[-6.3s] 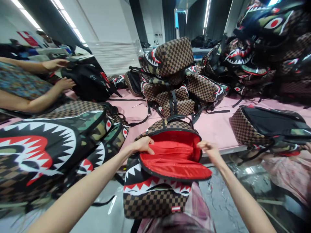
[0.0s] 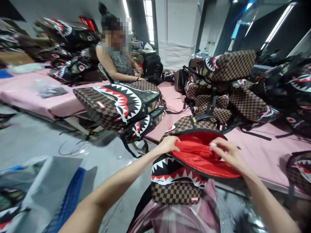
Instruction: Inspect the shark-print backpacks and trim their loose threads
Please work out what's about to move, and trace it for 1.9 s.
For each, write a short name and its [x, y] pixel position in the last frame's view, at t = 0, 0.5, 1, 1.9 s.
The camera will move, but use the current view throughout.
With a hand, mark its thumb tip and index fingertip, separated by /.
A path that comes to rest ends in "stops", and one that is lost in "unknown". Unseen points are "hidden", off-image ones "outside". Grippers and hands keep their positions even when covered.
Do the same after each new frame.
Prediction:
checkered shark-print backpack with red lining: [187, 162] [194, 161] [189, 161] [190, 163]
small white packet: [213, 146] [184, 140] hidden hidden
left hand: [179, 152]/[179, 144] [175, 148]/[179, 142] [172, 149]/[175, 149] [173, 150]/[175, 149]
right hand: [217, 147]/[216, 147] [185, 141]/[183, 140] [179, 138]/[177, 138] [183, 139]/[181, 140]

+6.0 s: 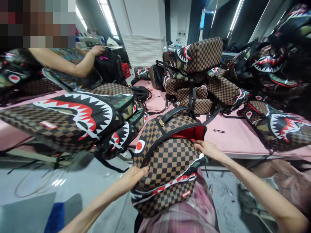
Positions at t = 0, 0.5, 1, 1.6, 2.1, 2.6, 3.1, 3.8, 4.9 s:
checkered shark-print backpack with red lining: [168, 162] [167, 163] [168, 160] [169, 160] [169, 155] [171, 150] [161, 143] [143, 141] [174, 151]
black thread snips: [219, 131] [219, 131] [219, 131] [219, 131] [219, 131] [219, 131] [219, 131] [219, 131] [218, 141]
right hand: [195, 148]/[193, 148] [185, 176]/[176, 171] unknown

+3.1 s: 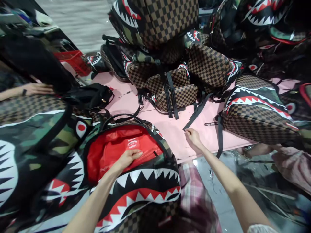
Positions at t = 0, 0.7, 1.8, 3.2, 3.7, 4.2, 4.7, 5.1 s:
checkered shark-print backpack with red lining: [132, 176] [100, 185] [156, 177] stops
black thread snips: [210, 124] [210, 124] [212, 152] [177, 151] [188, 147] [186, 147] [175, 152] [175, 151]
left hand: [144, 154]/[138, 159] [103, 188]/[104, 197] [176, 150]/[175, 151] [175, 159]/[175, 155] [175, 158]/[176, 153] [174, 157]/[175, 152] unknown
right hand: [188, 132]/[185, 131] [164, 147]/[163, 139] [211, 156]/[207, 159] [178, 152]/[177, 152] [182, 148]/[183, 151] [179, 149]/[180, 152] [175, 152]/[175, 152] [178, 152]/[175, 152]

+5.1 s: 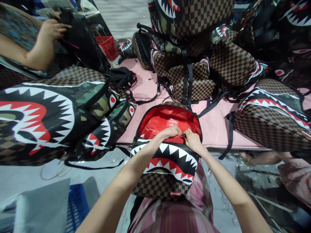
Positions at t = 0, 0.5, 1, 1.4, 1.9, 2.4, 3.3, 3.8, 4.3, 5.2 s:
checkered shark-print backpack with red lining: [165, 152] [164, 151] [165, 152] [165, 152] [165, 153] [166, 152] [165, 152] [164, 158] hidden [135, 159]
black thread snips: [184, 135] [206, 128] [217, 140] [193, 137] [188, 137] [188, 136] [187, 132] [201, 145] outside [204, 147]
left hand: [179, 135]/[177, 136] [181, 130]/[183, 131] [185, 134]/[184, 134] [182, 132]/[182, 134] [182, 131]/[182, 134] [181, 129]/[181, 132] [171, 139]/[174, 136] [181, 107]/[182, 111] unknown
right hand: [186, 137]/[184, 136] [200, 129]/[201, 133] [216, 143]/[215, 135] [195, 140]/[194, 134] [189, 138]/[190, 140] [190, 137]/[189, 137] [187, 133]/[183, 131] [200, 145]/[196, 139] [213, 202]/[223, 215] [177, 131]/[175, 111]

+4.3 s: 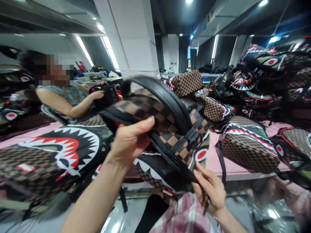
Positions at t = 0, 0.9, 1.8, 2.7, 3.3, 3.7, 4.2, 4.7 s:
checkered shark-print backpack with red lining: [163, 139] [160, 152] [173, 146] [171, 150] [181, 151] [178, 153] [177, 155] [170, 160]
black thread snips: [206, 204] [186, 143] [210, 123] [214, 126] [207, 115] hidden hidden hidden
left hand: [157, 119]/[152, 104] [162, 129]/[160, 125] [156, 116]/[157, 114] [177, 144]/[174, 131] [179, 147]/[182, 122] [186, 155]/[186, 129] [179, 164]/[175, 142] [164, 191]/[161, 164]
right hand: [197, 182]/[196, 172] [176, 138]/[175, 131] [206, 121]/[204, 122] [200, 122]/[197, 127] [198, 114]/[194, 111] [181, 115]/[175, 113] [172, 119]/[177, 123] [172, 121]/[176, 125]

